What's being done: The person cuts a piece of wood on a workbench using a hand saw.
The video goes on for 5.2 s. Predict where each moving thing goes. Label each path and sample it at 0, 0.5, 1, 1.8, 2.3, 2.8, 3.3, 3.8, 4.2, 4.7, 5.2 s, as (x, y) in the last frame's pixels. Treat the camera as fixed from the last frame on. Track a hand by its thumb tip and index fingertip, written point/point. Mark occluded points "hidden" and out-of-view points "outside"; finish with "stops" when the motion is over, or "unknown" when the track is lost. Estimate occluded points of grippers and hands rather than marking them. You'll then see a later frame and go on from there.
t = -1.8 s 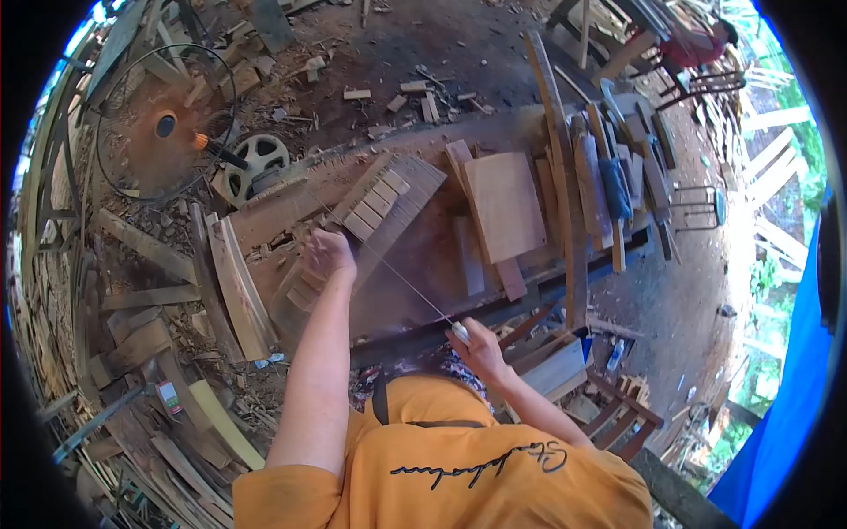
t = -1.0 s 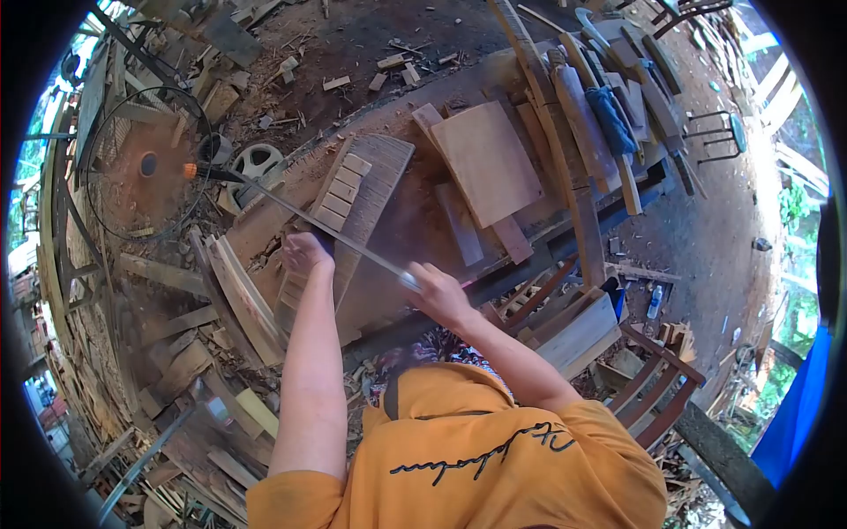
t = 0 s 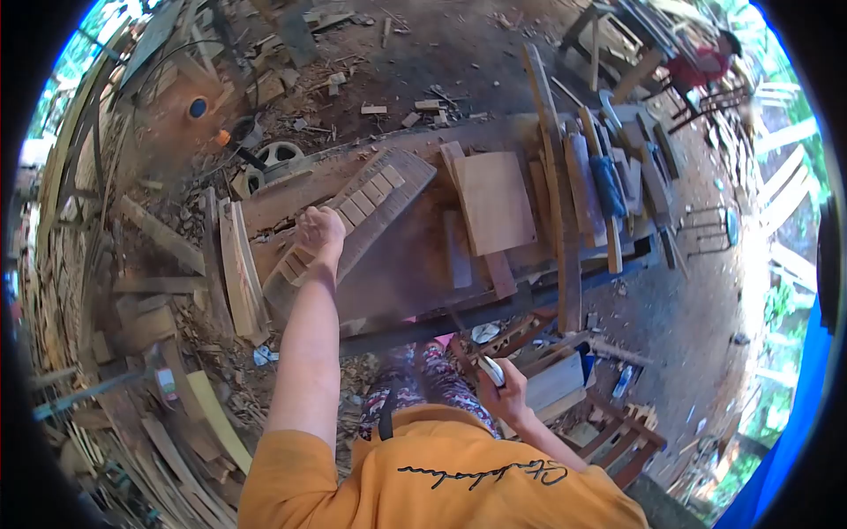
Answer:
hand saw with pale handle: (450, 315) (363, 255) (346, 237) (362, 249) (341, 230) (338, 223) (338, 223) (342, 225) (335, 224) (338, 223) (348, 234)
notched wooden piece: (340, 220) (354, 230) (355, 231) (354, 234) (359, 235) (357, 234) stops
left hand: (313, 212)/(314, 221) (323, 223)/(319, 230) (322, 228)/(320, 232) (322, 226)/(319, 234) (324, 233)/(321, 237) (322, 233)/(320, 237) (323, 228)/(321, 234) stops
right hand: (476, 371)/(483, 364) (419, 331)/(434, 331) (391, 300)/(401, 296) (403, 312)/(415, 309) (393, 301)/(406, 301) (388, 292)/(399, 289) (386, 293)/(399, 292) (389, 296)/(400, 296) (381, 283)/(391, 280) (386, 286)/(396, 284) (396, 302)/(406, 298)

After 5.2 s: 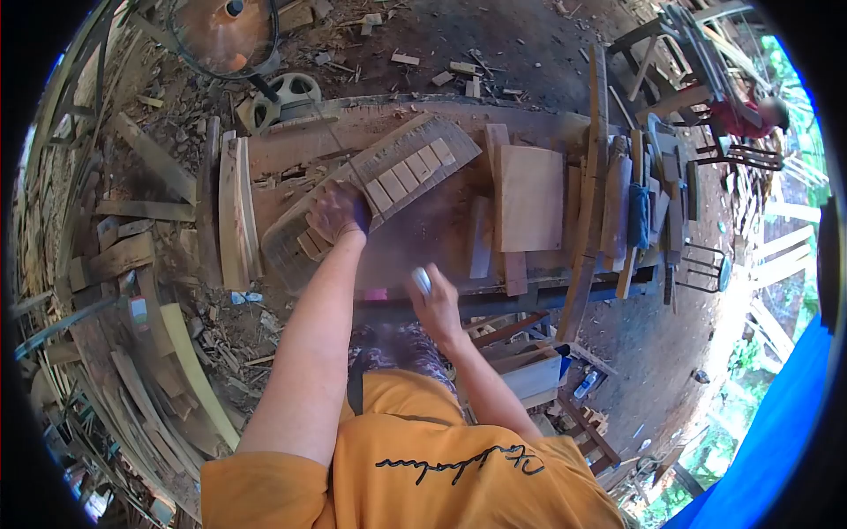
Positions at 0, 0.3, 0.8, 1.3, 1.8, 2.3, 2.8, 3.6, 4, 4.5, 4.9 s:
hand saw with pale handle: (375, 204) (372, 202) (361, 184) (362, 187) (443, 291) (382, 246) (355, 209) (360, 215) (371, 236) (353, 203) (374, 233)
left hand: (343, 186)/(338, 191) (341, 186)/(334, 190) (342, 187)/(335, 192) (341, 186)/(338, 192) (340, 181)/(338, 188) (331, 193)/(319, 196) (331, 191)/(321, 191) (324, 192)/(324, 195) (324, 193)/(326, 197) (320, 197)/(323, 200) (326, 194)/(324, 201)
right hand: (414, 289)/(425, 286) (416, 285)/(426, 284) (405, 271)/(414, 268) (402, 266)/(411, 263) (475, 379)/(481, 376) (419, 340)/(432, 341) (403, 304)/(417, 306) (405, 295)/(418, 295) (411, 308)/(423, 308) (399, 287)/(409, 284) (411, 305)/(420, 297)

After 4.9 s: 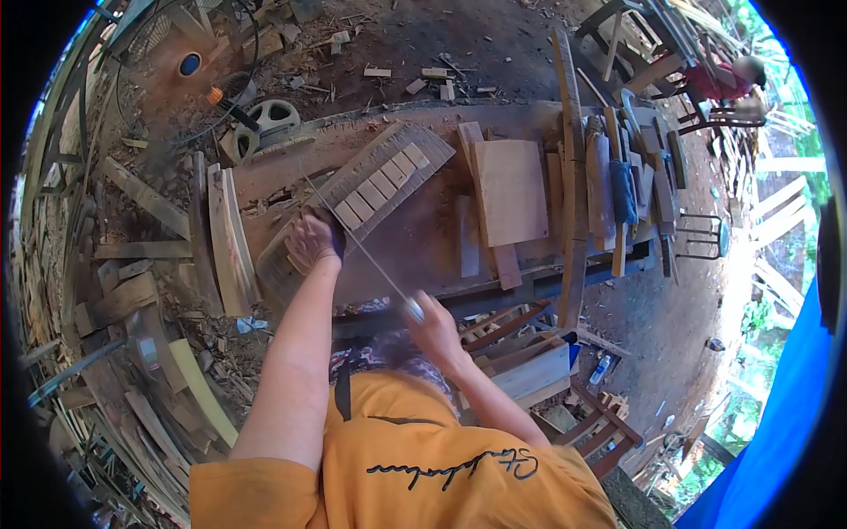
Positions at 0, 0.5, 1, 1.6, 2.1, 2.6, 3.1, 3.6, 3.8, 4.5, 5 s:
hand saw with pale handle: (360, 245) (339, 223) (321, 199) (331, 213) (339, 223) (351, 234) (360, 243) (367, 258) (367, 253) (404, 242) (353, 250)
right hand: (404, 309)/(412, 301) (394, 296)/(401, 288) (386, 286)/(392, 276) (392, 294)/(401, 286) (398, 300)/(409, 295) (407, 306)/(417, 300) (413, 314)/(423, 308) (416, 322)/(425, 317) (421, 331)/(434, 328) (441, 333)/(453, 332) (408, 336)/(423, 337)

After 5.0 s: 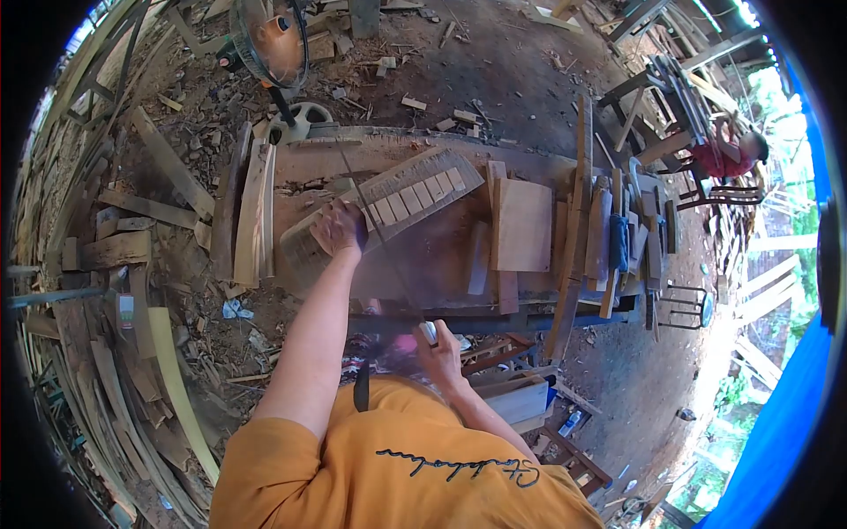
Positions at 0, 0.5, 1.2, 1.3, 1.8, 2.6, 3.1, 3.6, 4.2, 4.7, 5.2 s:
hand saw with pale handle: (384, 242) (374, 234) (367, 211) (364, 202) (371, 215) (387, 243) (446, 224) (483, 284) (448, 249) (446, 232) (434, 223)
notched wooden piece: (389, 210) (388, 208) (389, 211) (388, 209) (390, 208) (394, 205) (388, 211) (397, 225) (367, 231) (377, 232) (376, 218)
left hand: (344, 206)/(339, 210) (344, 204)/(336, 206) (347, 202)/(340, 206) (344, 199)/(338, 206) (344, 199)/(338, 205) (342, 207)/(334, 207) (379, 222)/(359, 213) (382, 246)/(375, 223) (360, 246)/(350, 224) (361, 250)/(354, 230) (383, 205)/(375, 192)
right hand: (417, 331)/(430, 334) (404, 307)/(413, 308) (395, 284)/(406, 284) (392, 277)/(404, 278) (399, 292)/(410, 294) (422, 327)/(432, 330) (467, 336)/(475, 336) (486, 375)/(493, 378) (463, 348)/(470, 348) (470, 333)/(477, 332) (466, 309)/(474, 310)

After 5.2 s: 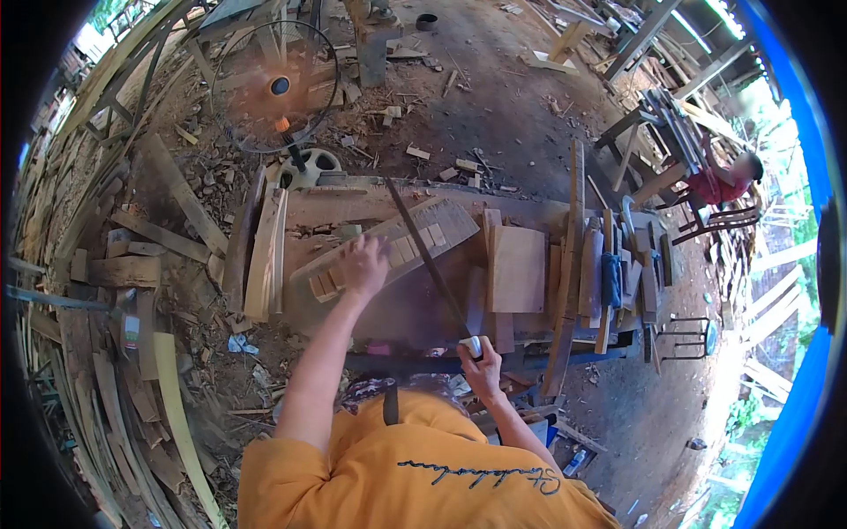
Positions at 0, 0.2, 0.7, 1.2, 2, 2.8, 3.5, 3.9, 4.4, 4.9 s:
hand saw with pale handle: (431, 267) (423, 261) (411, 241) (411, 237) (430, 258) (426, 249) (425, 252) (424, 244) (434, 241) (445, 255)
left hand: (385, 250)/(379, 239) (395, 228)/(386, 222) (381, 233)/(375, 232) (387, 227)/(379, 229) (400, 227)/(389, 234) (397, 233)/(387, 234) (392, 235)/(383, 239) (395, 232)/(388, 238) (398, 225)/(392, 230) (407, 224)/(394, 228)
right hand: (460, 346)/(468, 347) (450, 338)/(460, 340) (433, 310)/(446, 312) (435, 309)/(446, 310) (457, 328)/(466, 329) (449, 315)/(459, 315) (452, 318)/(461, 318) (448, 309)/(458, 310) (449, 297)/(461, 302) (464, 320)/(476, 326)

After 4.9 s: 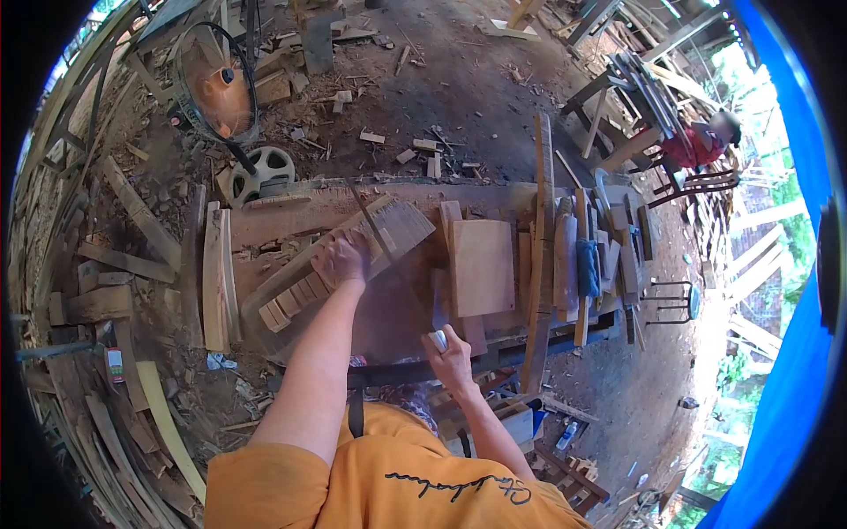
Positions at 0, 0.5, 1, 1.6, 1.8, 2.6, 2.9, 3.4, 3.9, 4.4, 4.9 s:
hand saw with pale handle: (397, 267) (392, 263) (441, 276) (421, 279) (410, 283) (418, 282) (421, 285) (420, 293) (388, 295) (363, 292) (360, 296)
notched wooden piece: (327, 278) (325, 277) (325, 276) (334, 286) (332, 290) (334, 287) (339, 282) (341, 277) (348, 270) stops
left hand: (354, 233)/(342, 238) (341, 234)/(334, 242) (357, 231)/(346, 237) (372, 274)/(358, 249) (369, 275)/(358, 249) (336, 294)/(331, 271) (333, 273)/(329, 251) (340, 292)/(330, 263) (348, 289)/(333, 261) (319, 308)/(308, 284) (332, 276)/(321, 267)
right hand: (424, 338)/(439, 342) (414, 312)/(426, 312) (451, 347)/(460, 347) (442, 375)/(451, 375) (435, 371)/(446, 371) (443, 374)/(451, 375) (444, 377)/(453, 380) (440, 384)/(447, 384) (421, 382)/(432, 383) (400, 371)/(414, 371) (398, 373)/(413, 375)

